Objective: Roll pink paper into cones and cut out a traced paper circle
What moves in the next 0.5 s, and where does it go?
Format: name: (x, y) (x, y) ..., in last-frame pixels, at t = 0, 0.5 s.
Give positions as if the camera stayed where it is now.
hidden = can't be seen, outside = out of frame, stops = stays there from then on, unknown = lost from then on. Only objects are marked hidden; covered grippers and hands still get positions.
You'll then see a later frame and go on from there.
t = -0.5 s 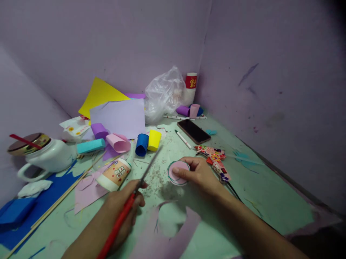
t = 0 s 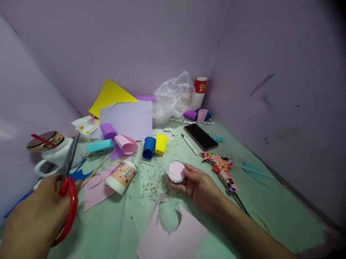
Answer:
red-handled scissors: (112, 190) (86, 180)

